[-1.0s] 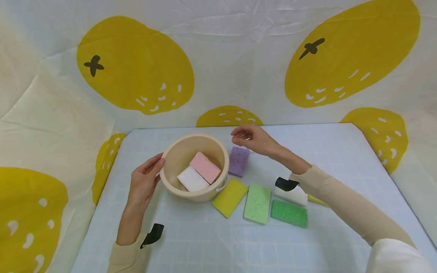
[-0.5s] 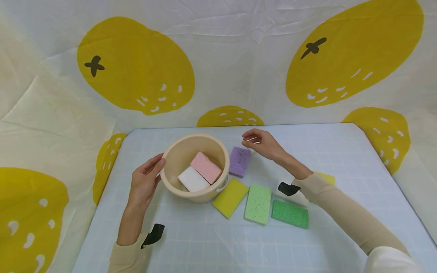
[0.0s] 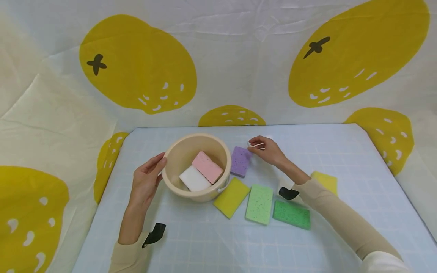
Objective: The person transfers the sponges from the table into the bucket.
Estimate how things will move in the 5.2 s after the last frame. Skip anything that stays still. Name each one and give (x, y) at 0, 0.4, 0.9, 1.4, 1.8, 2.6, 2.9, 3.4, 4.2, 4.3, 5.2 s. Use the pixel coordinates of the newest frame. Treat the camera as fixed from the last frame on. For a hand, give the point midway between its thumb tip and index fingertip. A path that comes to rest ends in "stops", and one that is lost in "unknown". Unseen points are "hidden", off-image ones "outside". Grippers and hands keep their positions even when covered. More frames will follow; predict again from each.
purple sponge: (240, 162) (240, 162) (240, 162) (239, 163) (243, 160) (249, 152) (251, 148) (251, 143) (232, 140) (228, 142) (201, 157)
right hand: (249, 146) (250, 152) (249, 156) (247, 156) (252, 151) (259, 141) (262, 136) (261, 129) (240, 125) (236, 126) (205, 141)

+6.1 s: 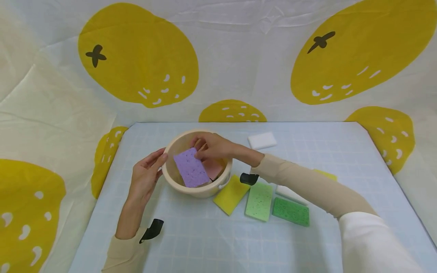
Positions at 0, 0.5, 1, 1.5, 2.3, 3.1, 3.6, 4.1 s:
right hand: (191, 153) (191, 157) (193, 152) (201, 145) (226, 133) (248, 128) (255, 129) (259, 132)

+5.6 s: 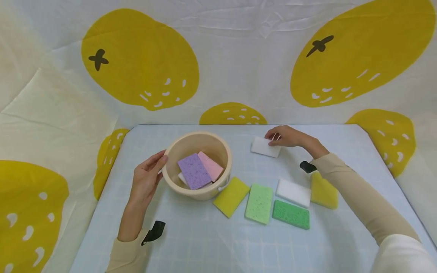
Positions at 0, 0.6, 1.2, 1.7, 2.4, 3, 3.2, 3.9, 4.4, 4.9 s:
white sponge: (266, 147) (261, 142) (255, 135) (244, 134) (220, 141) (207, 151) (205, 154) (208, 159) stops
right hand: (268, 142) (266, 138) (262, 133) (252, 131) (226, 136) (211, 146) (208, 149) (208, 155) (209, 152) (212, 150)

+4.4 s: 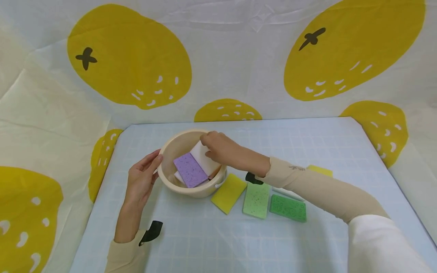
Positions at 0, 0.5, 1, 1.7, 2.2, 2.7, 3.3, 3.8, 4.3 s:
right hand: (204, 150) (207, 148) (223, 144) (243, 152) (251, 163) (257, 174) (260, 189) stops

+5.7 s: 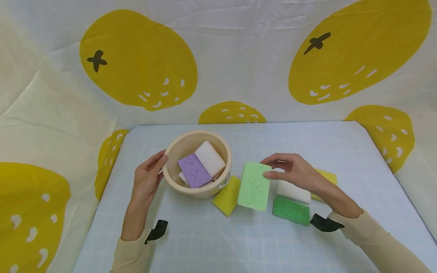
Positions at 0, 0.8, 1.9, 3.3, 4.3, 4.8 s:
light green sponge: (254, 186) (236, 169) (205, 155) (188, 166) stops
right hand: (264, 171) (245, 152) (213, 140) (186, 154) (201, 146) (214, 142)

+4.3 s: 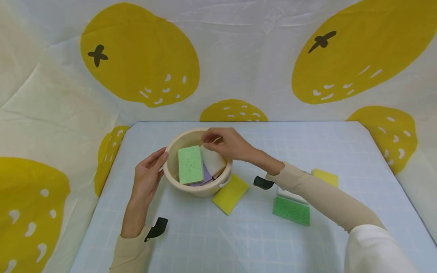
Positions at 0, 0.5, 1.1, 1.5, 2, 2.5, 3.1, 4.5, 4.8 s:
yellow scouring sponge: (231, 194) (231, 194) (231, 194) (231, 194) (231, 194) (231, 194) (231, 193) (247, 194) (250, 193)
right hand: (202, 144) (215, 140) (233, 144) (240, 151) (241, 163) (242, 176) (241, 187) (256, 184) (260, 182)

